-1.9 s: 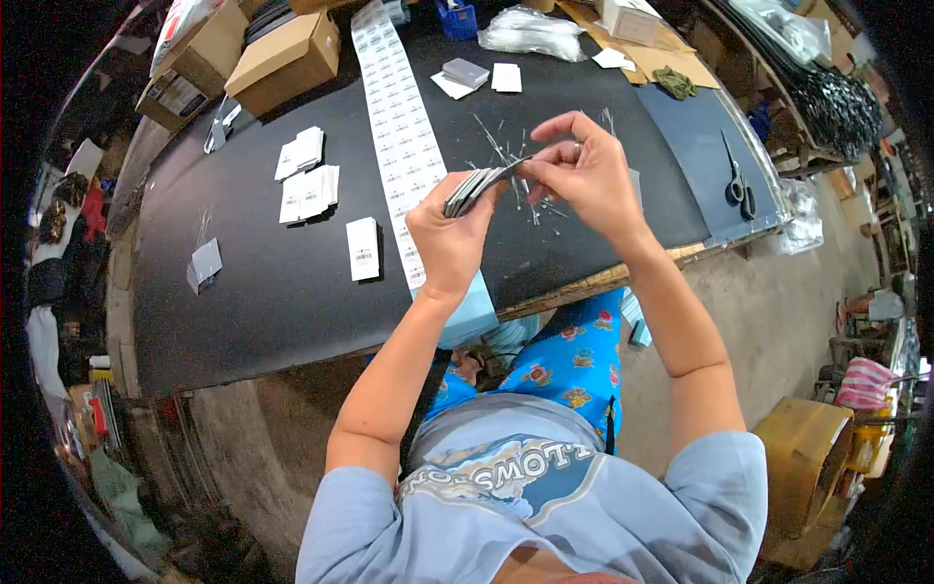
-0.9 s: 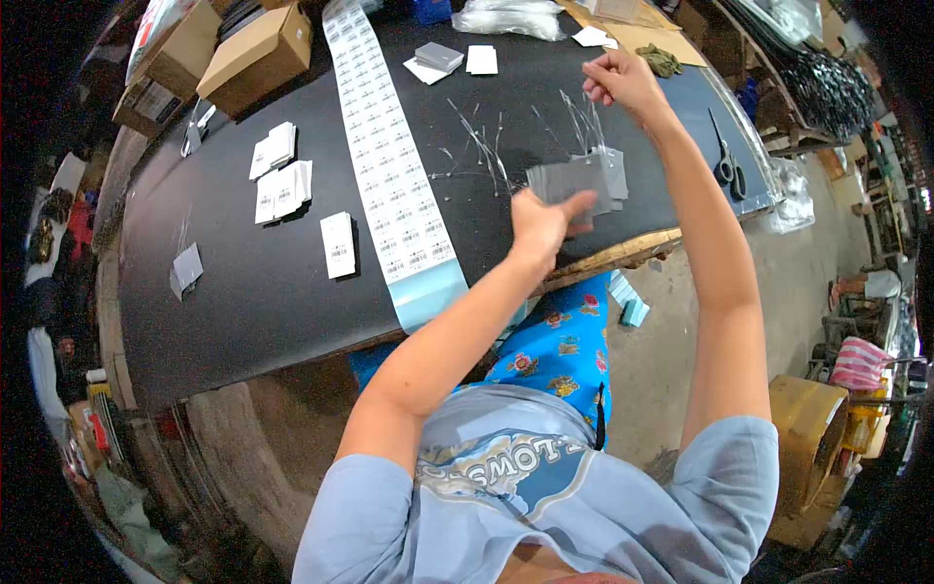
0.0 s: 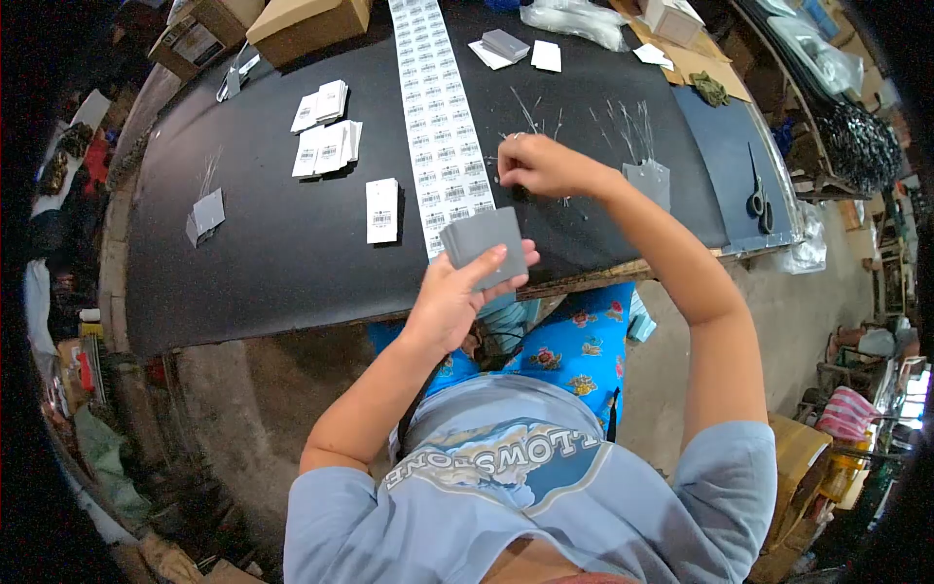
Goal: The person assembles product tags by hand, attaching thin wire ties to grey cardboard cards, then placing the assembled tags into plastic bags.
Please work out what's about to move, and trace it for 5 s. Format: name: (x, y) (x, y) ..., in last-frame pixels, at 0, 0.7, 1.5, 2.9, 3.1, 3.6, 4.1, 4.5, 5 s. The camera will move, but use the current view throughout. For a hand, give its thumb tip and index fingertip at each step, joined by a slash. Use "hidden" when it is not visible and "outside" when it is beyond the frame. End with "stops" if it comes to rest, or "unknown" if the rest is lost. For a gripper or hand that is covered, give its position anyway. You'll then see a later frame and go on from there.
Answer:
stack of grey cards: (485, 244) (460, 207) (471, 197) (624, 164) (607, 191) (561, 235) (477, 210) (445, 180) (463, 160)
thin wire tie: (493, 164) (516, 246) (523, 183) (658, 122) (646, 137) hidden hidden hidden hidden
thin wire tie: hidden hidden hidden hidden hidden (523, 108) (524, 109) (517, 100) (509, 177)
left hand: (506, 250)/(512, 232) (459, 208)/(486, 184) (494, 207)/(491, 191) (630, 182)/(629, 165) (641, 206)/(636, 200) (578, 237)/(586, 227) (492, 211)/(502, 195) (467, 180)/(474, 168) (492, 171)/(486, 162)
right hand: (508, 183)/(508, 175) (539, 255)/(538, 248) (539, 184)/(535, 186) (664, 88)/(659, 92) (646, 93)/(645, 100) (553, 105)/(557, 101) (529, 97)/(544, 99) (526, 61)/(525, 60) (505, 151)/(503, 118)

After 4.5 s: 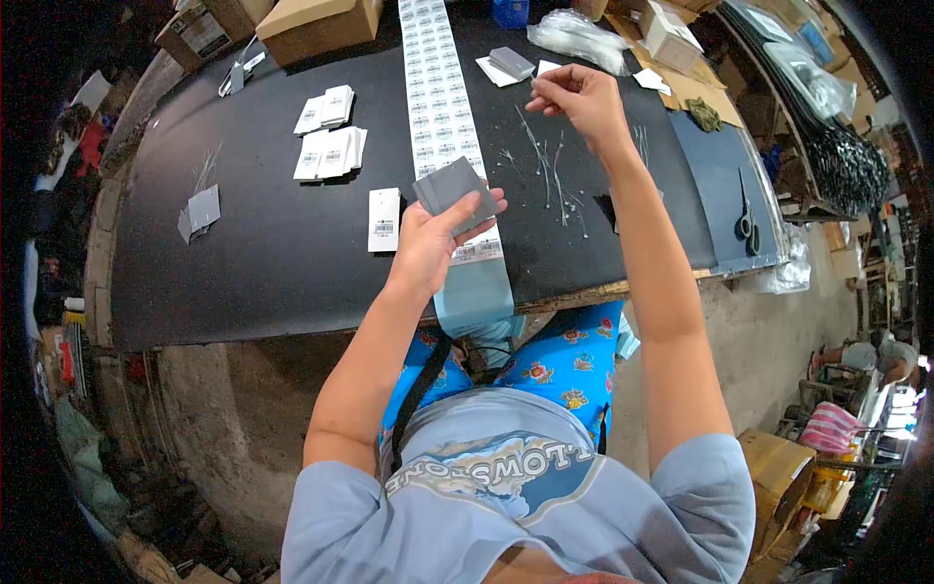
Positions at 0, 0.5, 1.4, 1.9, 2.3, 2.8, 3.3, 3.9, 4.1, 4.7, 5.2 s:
stack of grey cards: (454, 194) (473, 175) (575, 155) (604, 191) (577, 234) (505, 201) (450, 165) (491, 161) (535, 154) (595, 204) (538, 216)
thin wire tie: (527, 120) (518, 195) (602, 146) (650, 156) (626, 157) hidden hidden hidden hidden hidden hidden
thin wire tie: hidden hidden hidden hidden hidden (528, 134) (520, 116) (537, 142) (568, 140) (647, 160) hidden
left hand: (477, 195)/(482, 184) (500, 187)/(495, 179) (558, 150)/(581, 131) (623, 215)/(616, 202) (604, 244)/(603, 238) (527, 207)/(527, 193) (480, 172)/(469, 160) (506, 169)/(504, 155) (530, 151)/(543, 134) (622, 222)/(615, 209) (558, 218)/(560, 211)
right hand: (538, 83)/(537, 81) (517, 170)/(516, 137) (625, 137)/(605, 135) (652, 98)/(646, 107) (616, 111)/(624, 115) (511, 111)/(524, 105) (525, 101)/(522, 90) (542, 152)/(535, 117) (585, 137)/(566, 124) (643, 113)/(641, 117) (530, 130)/(539, 124)

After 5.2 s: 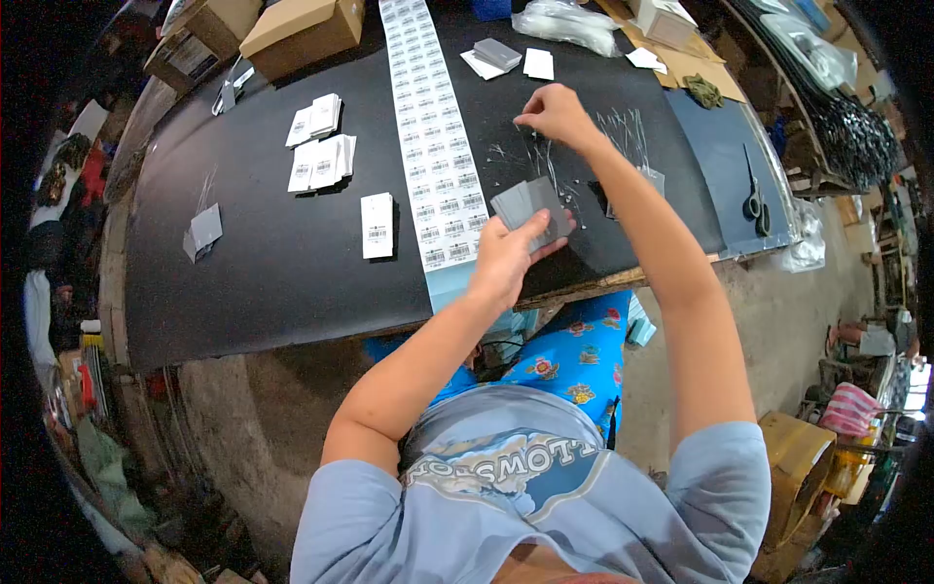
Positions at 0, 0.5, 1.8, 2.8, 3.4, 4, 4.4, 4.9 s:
stack of grey cards: (528, 210) (439, 170) (586, 183) (461, 184) (441, 156) (529, 123) (617, 161) (589, 226)
thin wire tie: (525, 143) (501, 127) (640, 138) hidden hidden hidden hidden hidden
thin wire tie: hidden hidden hidden (557, 137) (480, 124) (566, 100) (658, 118) (635, 140)
left hand: (548, 211)/(552, 203) (464, 172)/(454, 161) (614, 201)/(602, 185) (480, 183)/(482, 169) (466, 163)/(456, 146) (518, 114)/(536, 90) (626, 180)/(626, 168) (619, 236)/(618, 229)
right hand: (519, 121)/(528, 113) (504, 114)/(510, 113) (644, 84)/(639, 88) (550, 116)/(558, 122) (493, 118)/(486, 103) (586, 93)/(562, 86) (671, 76)/(662, 82) (614, 96)/(624, 90)

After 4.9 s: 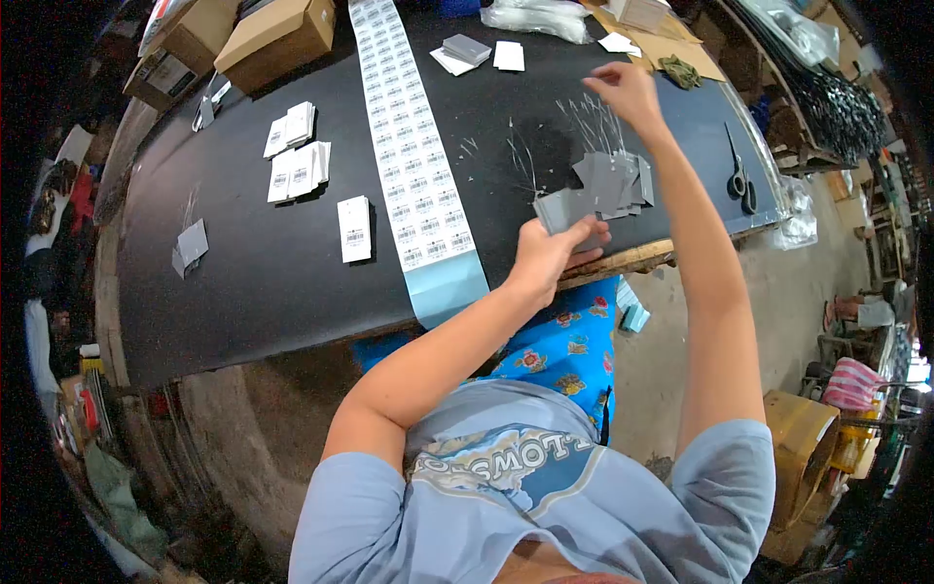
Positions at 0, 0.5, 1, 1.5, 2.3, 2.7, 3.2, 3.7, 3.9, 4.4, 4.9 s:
stack of grey cards: (565, 215) (452, 197) (417, 187) (413, 189) (414, 159) (469, 135) (624, 135) (582, 230) (550, 244) (432, 234) (419, 228)
thin wire tie: hidden hidden hidden (507, 138) (444, 122) (505, 104) (659, 99) (618, 133) hidden hidden hidden
left hand: (595, 222)/(594, 216) (473, 201)/(475, 184) (438, 185)/(442, 171) (433, 187)/(437, 173) (438, 164)/(435, 158) (458, 142)/(472, 110) (608, 133)/(626, 117) (613, 235)/(610, 231) (573, 250)/(576, 238) (451, 234)/(466, 214) (430, 222)/(449, 205)
right hand: (585, 81)/(595, 75) (496, 118)/(518, 124) (496, 116)/(510, 119) (501, 121)/(512, 124) (457, 133)/(453, 113) (520, 106)/(498, 85) (672, 63)/(661, 65) (609, 94)/(614, 88) (543, 142)/(537, 134) (549, 161)/(551, 157) (535, 153)/(540, 148)

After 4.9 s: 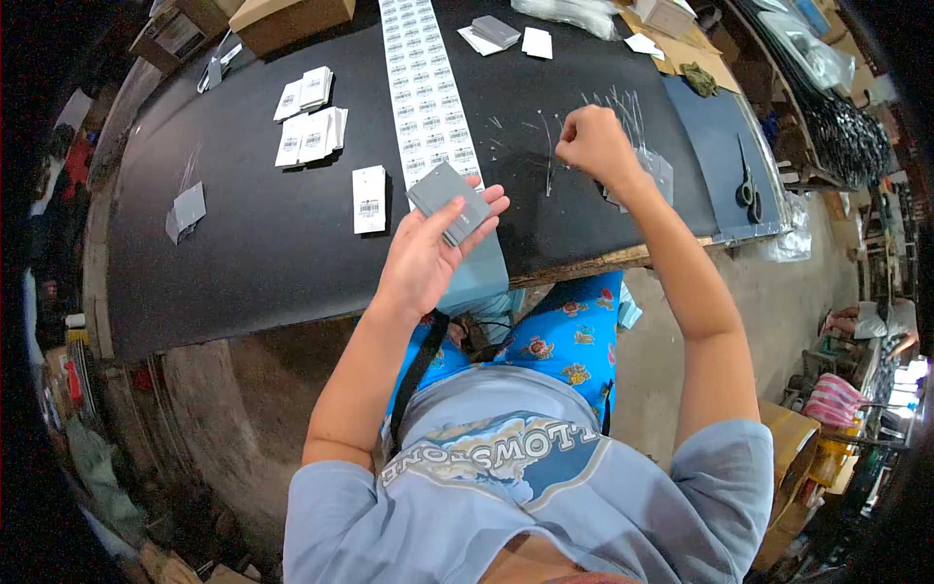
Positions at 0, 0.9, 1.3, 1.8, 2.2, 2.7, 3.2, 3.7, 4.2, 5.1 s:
stack of grey cards: (448, 201) (448, 179) (466, 173) (495, 162) (543, 173) (619, 161) (582, 233) (479, 221) (461, 204) (433, 166)
thin wire tie: (560, 139) (500, 160) (511, 163) (545, 153) (580, 166) (663, 131) hidden hidden hidden hidden
thin wire tie: hidden hidden hidden hidden hidden (554, 147) (554, 147) (550, 151) (536, 182) (467, 139)
left hand: (463, 196)/(480, 181) (475, 184)/(468, 179) (487, 179)/(473, 175) (516, 168)/(513, 168) (557, 179)/(565, 162) (648, 184)/(644, 172) (603, 238)/(606, 233) (501, 220)/(509, 211) (483, 202)/(492, 191) (458, 169)/(456, 164)
right hand: (563, 140)/(568, 136) (534, 177)/(536, 172) (538, 182)/(540, 177) (563, 166)/(562, 150) (597, 167)/(585, 155) (685, 97)/(677, 97) (593, 124)/(589, 110) (571, 196)/(558, 189) (549, 184)/(544, 177) (479, 145)/(475, 141)

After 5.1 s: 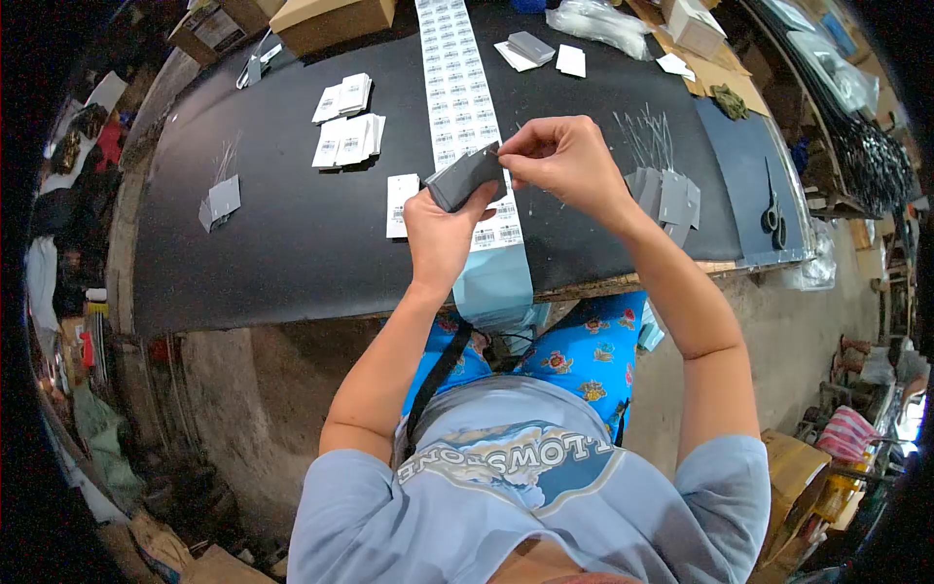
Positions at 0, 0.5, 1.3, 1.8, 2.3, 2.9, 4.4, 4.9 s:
stack of grey cards: (466, 178) (541, 139) (610, 245) (538, 248) (483, 198) (519, 174) (585, 235) (508, 232)
thin wire tie: (499, 155) (571, 120) (666, 147) hidden hidden hidden hidden hidden
thin wire tie: hidden hidden (573, 198) (560, 194) (556, 125) (553, 163) hidden hidden
left hand: (489, 183)/(487, 178) (525, 142)/(541, 116) (631, 249)/(633, 248) (559, 250)/(567, 241) (507, 202)/(508, 191) (530, 190)/(528, 179) (607, 240)/(615, 233) (532, 237)/(541, 225)
right hand: (510, 161)/(507, 157) (585, 113)/(567, 109) (658, 108)/(663, 107) (579, 212)/(573, 205) (567, 119)/(561, 115) (558, 168)/(557, 170) (591, 143)/(586, 137) (528, 132)/(534, 127)

